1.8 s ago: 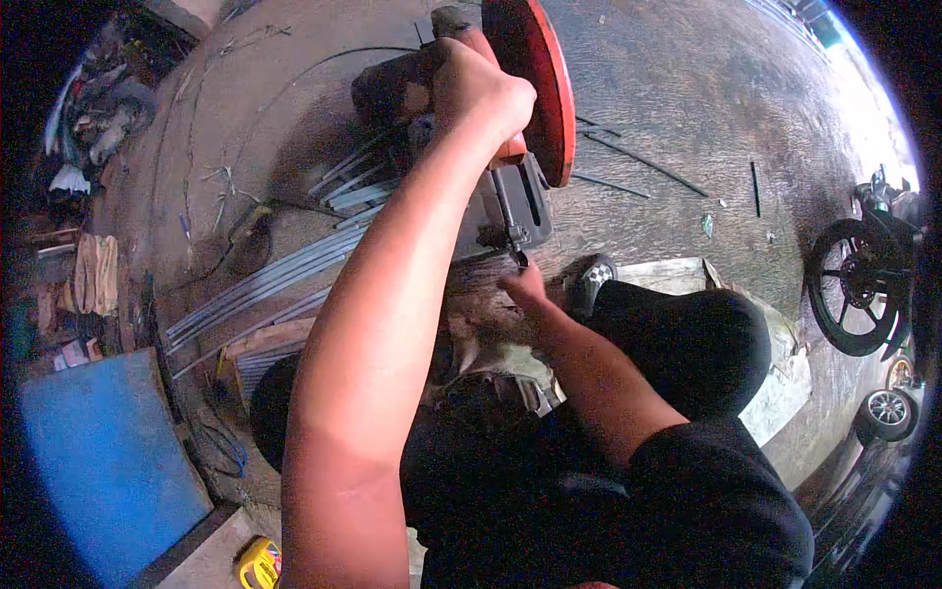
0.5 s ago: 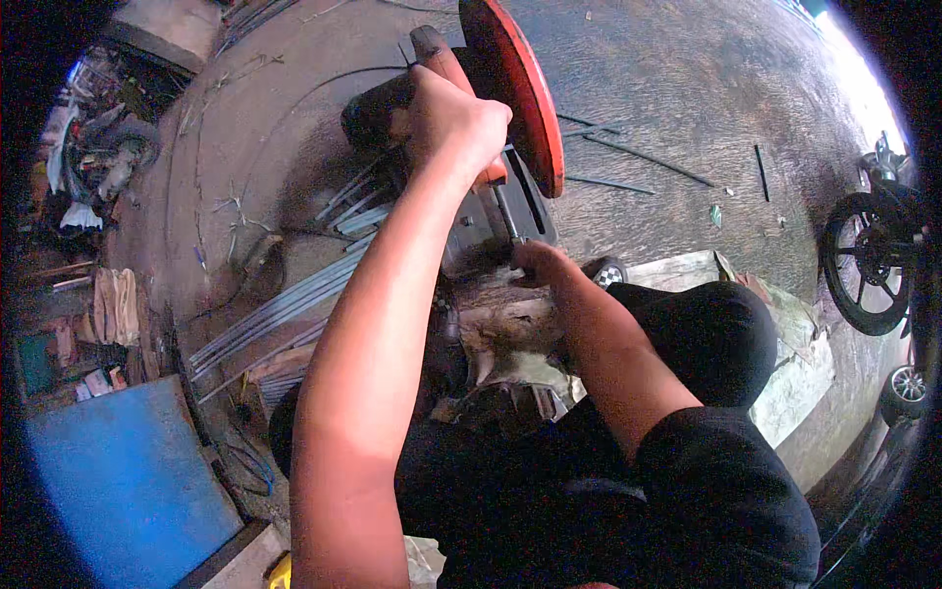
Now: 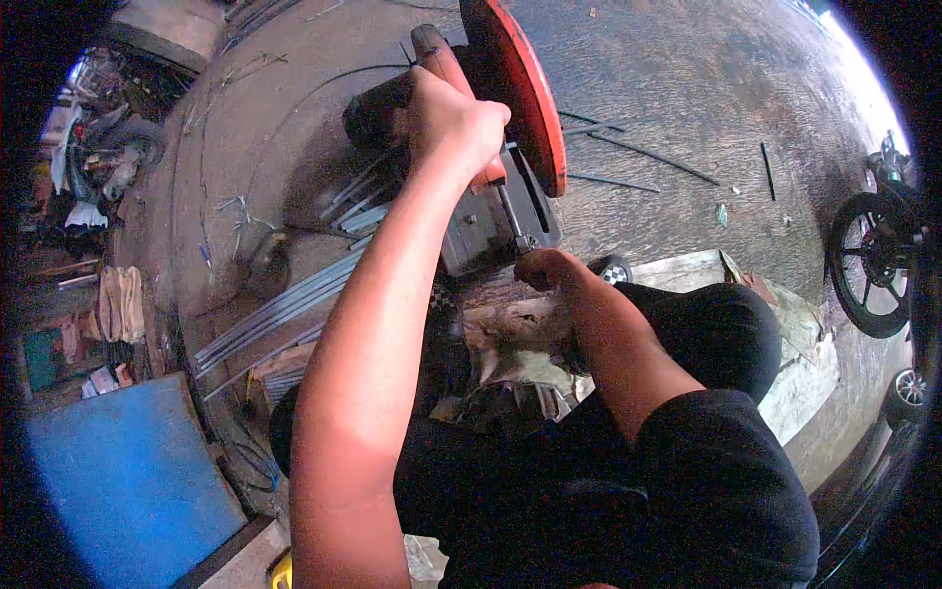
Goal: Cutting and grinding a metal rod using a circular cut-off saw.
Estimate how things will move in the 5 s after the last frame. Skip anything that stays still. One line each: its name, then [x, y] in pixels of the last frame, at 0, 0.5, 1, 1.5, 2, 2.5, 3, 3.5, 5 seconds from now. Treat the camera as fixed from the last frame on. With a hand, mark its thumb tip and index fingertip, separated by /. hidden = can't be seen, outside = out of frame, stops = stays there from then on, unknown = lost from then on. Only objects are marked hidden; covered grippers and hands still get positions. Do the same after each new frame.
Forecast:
red circular cut-off saw: [486, 103] [486, 90] [483, 89] [482, 98] [488, 111] [491, 120] [493, 125] stops
left hand: [494, 109]/[449, 88] [483, 95]/[436, 79] [477, 102]/[435, 79] [501, 143]/[461, 127] [514, 195]/[463, 161] [521, 206]/[470, 174] [518, 213]/[469, 183] [521, 218]/[473, 187] [522, 228]/[477, 199]
right hand: [514, 272]/[514, 277] [547, 48]/[547, 49] [508, 75]/[525, 39] [524, 117]/[542, 81] [529, 153]/[549, 115] [529, 165]/[555, 128] [532, 175]/[554, 136] [531, 181]/[554, 146] [536, 187]/[555, 154]

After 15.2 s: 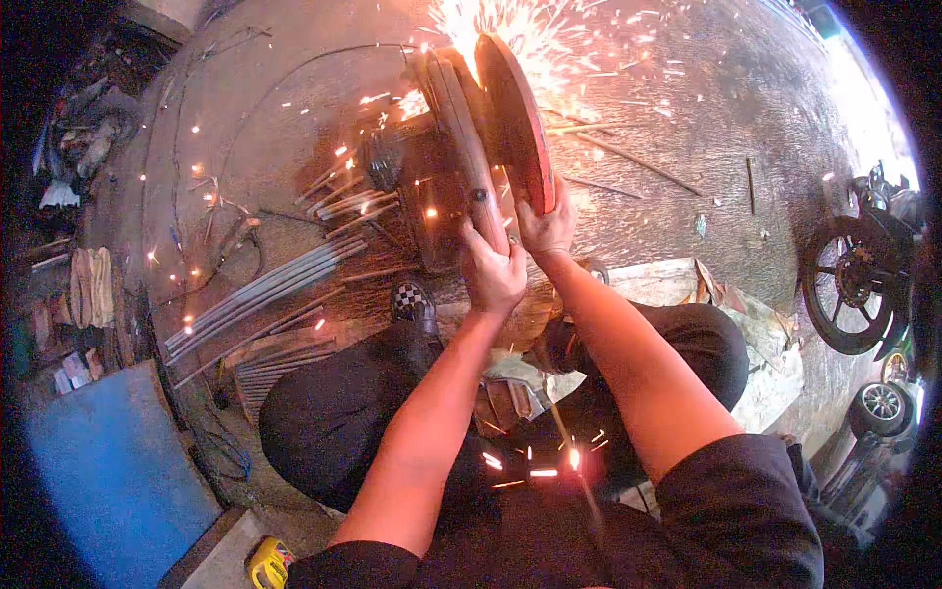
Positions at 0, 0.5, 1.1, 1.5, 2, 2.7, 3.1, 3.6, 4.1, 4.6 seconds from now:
red circular cut-off saw: [487, 137] [486, 138] [485, 139] [486, 138] [483, 143] [492, 99] [498, 91] [551, 73] stops
silver threaded metal rod: [578, 128] [578, 128] [578, 128] [578, 128] [578, 128] [572, 144] [580, 142] [676, 96] [709, 102] [684, 86]
left hand: [513, 242]/[466, 212] [512, 241]/[464, 215] [511, 245]/[464, 213] [512, 244]/[467, 214] [509, 242]/[462, 210] [479, 118]/[437, 79] [470, 116]/[423, 73] [638, 115]/[631, 113] [615, 61]/[616, 64] [640, 97]/[638, 110]
right hand: [519, 195]/[545, 171] [521, 197]/[545, 174] [524, 198]/[542, 176] [521, 197]/[543, 174] [517, 200]/[542, 186] [557, 153]/[560, 151] [591, 142]/[586, 145] [674, 117]/[671, 111] [658, 99]/[653, 90] [650, 129]/[654, 91]

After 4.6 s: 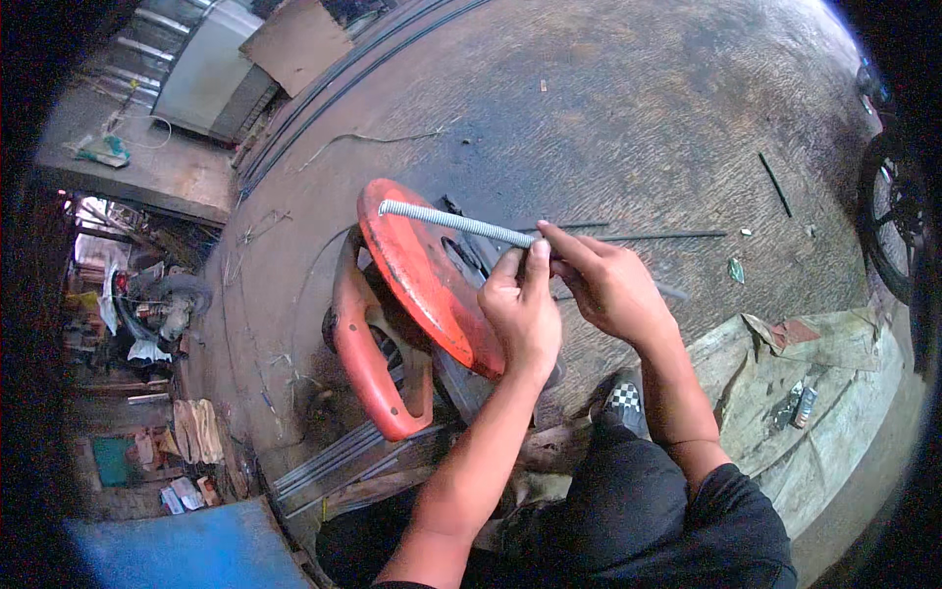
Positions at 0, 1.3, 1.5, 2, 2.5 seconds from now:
red circular cut-off saw: [415, 292] [393, 281] stops
silver threaded metal rod: [533, 243] [553, 318] [548, 322] [540, 320] [546, 309]
left hand: [537, 245]/[550, 253] [326, 296]/[321, 287] [326, 291]/[321, 284] [327, 291]/[323, 281] [323, 292]/[316, 284]
right hand: [574, 264]/[554, 222] [544, 323]/[531, 324] [539, 327]/[523, 318] [532, 332]/[517, 311] [541, 319]/[540, 316]

